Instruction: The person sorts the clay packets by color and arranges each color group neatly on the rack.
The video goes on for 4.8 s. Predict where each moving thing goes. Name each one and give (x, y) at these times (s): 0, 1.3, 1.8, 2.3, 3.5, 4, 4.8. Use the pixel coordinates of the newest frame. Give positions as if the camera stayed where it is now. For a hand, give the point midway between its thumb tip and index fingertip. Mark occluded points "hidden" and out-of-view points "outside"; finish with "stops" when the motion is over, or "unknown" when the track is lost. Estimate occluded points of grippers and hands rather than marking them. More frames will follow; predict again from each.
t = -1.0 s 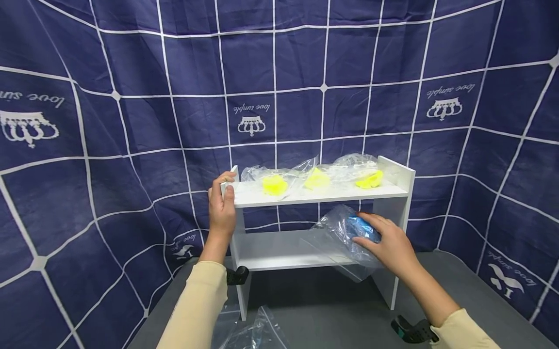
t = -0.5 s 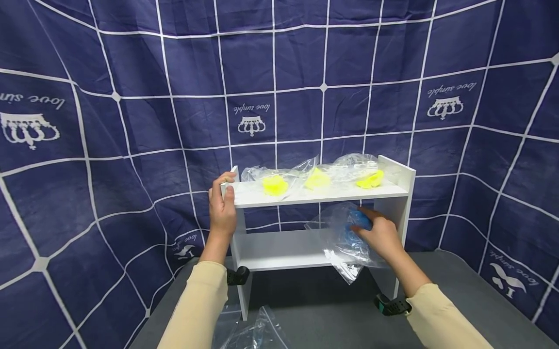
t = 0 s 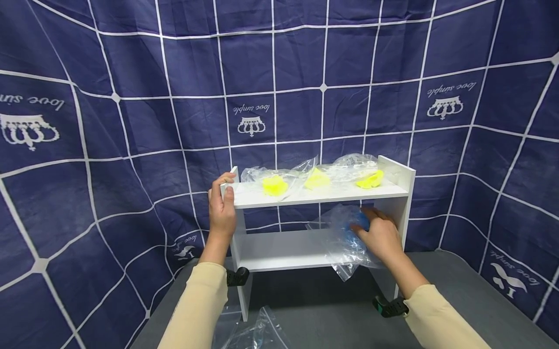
small clear bag of blue clay: (224, 325) (224, 325) (224, 325) (224, 325) (224, 325) (230, 330) (235, 334)
left hand: (226, 186) (226, 186) (226, 185) (220, 202) unknown
right hand: (357, 218) (400, 167) (402, 171) (402, 170) (399, 172) stops

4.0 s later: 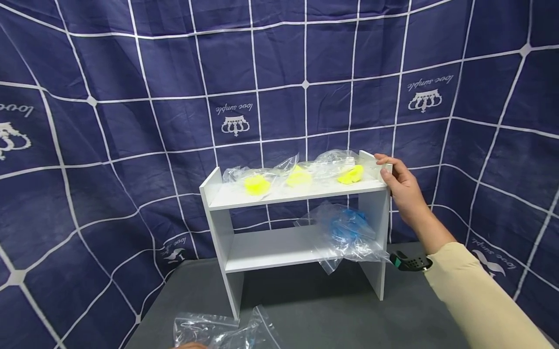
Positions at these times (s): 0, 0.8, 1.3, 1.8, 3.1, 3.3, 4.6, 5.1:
small clear bag of blue clay: (207, 332) (222, 336) (227, 295) (255, 250) (263, 237) (262, 238) (243, 234) (243, 234)

